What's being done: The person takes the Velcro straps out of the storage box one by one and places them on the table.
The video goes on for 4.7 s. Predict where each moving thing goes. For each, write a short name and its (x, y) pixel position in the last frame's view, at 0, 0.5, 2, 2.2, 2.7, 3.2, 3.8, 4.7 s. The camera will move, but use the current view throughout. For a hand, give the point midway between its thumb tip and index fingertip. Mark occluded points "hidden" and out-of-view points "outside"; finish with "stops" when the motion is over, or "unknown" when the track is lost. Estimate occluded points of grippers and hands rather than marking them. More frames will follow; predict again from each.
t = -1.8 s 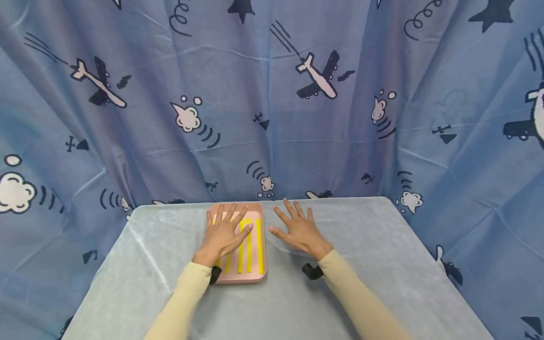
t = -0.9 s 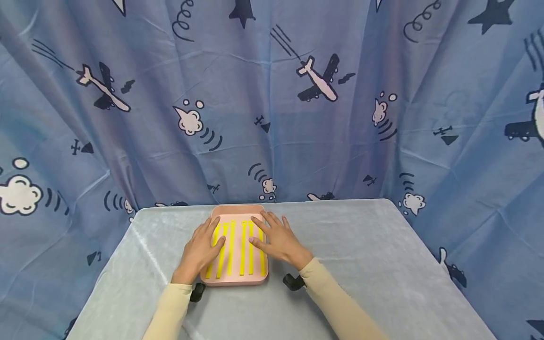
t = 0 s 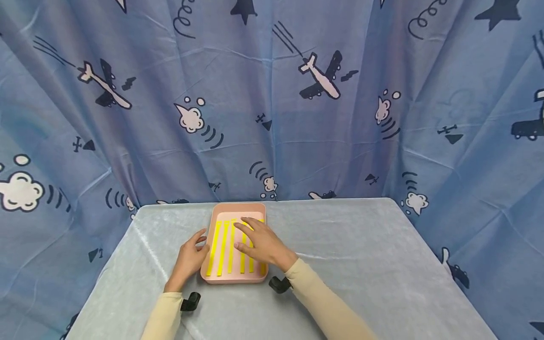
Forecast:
right hand: (244, 234) (234, 236) (223, 246) (223, 247) (224, 249) (225, 249) (223, 249) (221, 249)

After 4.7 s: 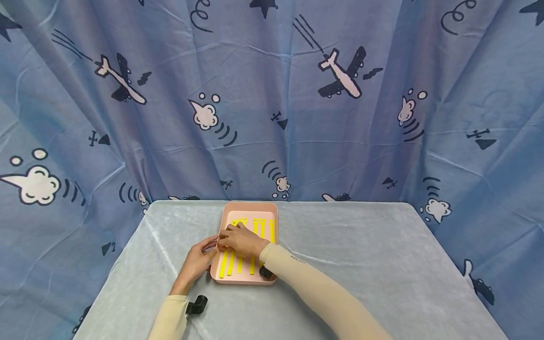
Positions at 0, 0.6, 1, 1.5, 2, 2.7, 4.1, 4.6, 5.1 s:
yellow Velcro strap: (226, 249) (226, 244) (232, 236) (239, 229) (255, 227) (276, 222) (290, 243) stops
right hand: (232, 249) (234, 242) (240, 236) (247, 228) (262, 216) (286, 213) (301, 234) stops

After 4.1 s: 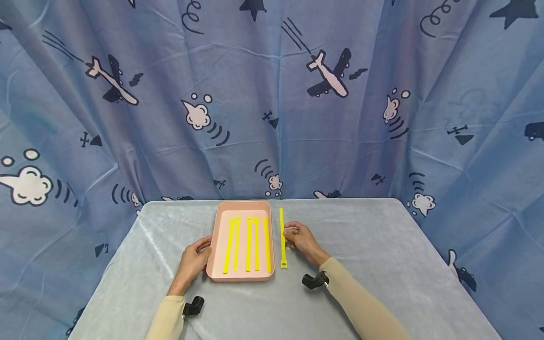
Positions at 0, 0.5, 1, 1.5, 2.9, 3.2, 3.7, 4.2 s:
right hand: (294, 230) (293, 234) (294, 230) (287, 221) (244, 216) (234, 224) (232, 232) (234, 237)

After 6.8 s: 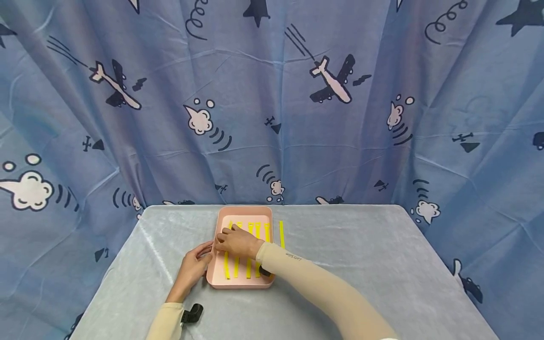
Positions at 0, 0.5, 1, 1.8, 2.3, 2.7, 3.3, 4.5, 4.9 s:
yellow Velcro strap: (226, 251) (225, 247) (230, 235) (244, 238) (251, 233) (265, 229) (282, 237) (294, 246) (294, 248)
right hand: (230, 249) (234, 242) (239, 235) (251, 223) (261, 222) (274, 219) (291, 226) (304, 236) (303, 239)

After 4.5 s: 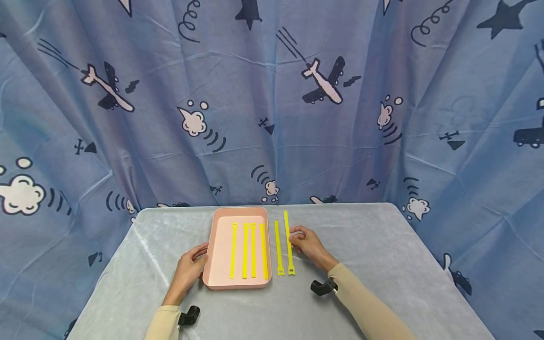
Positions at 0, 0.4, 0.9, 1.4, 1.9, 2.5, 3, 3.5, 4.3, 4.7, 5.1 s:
right hand: (299, 235) (298, 238) (299, 239) (299, 235) (292, 234) (281, 232) (267, 230) (253, 228) (239, 236) (237, 242) (238, 245)

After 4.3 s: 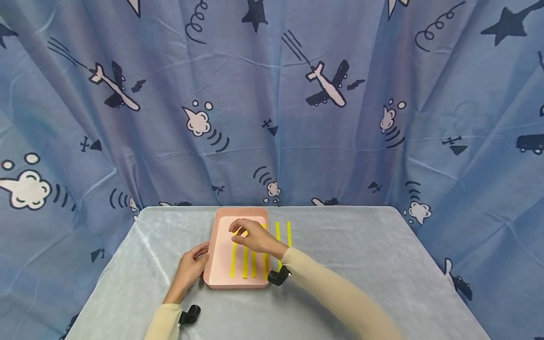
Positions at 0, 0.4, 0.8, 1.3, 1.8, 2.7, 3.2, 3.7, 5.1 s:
yellow Velcro strap: (235, 250) (235, 250) (235, 250) (235, 250) (233, 251) (230, 250) (230, 237) (240, 228) (270, 230)
right hand: (240, 236) (239, 242) (240, 245) (243, 248) (242, 250) (239, 247) (241, 237) (249, 230) (279, 220)

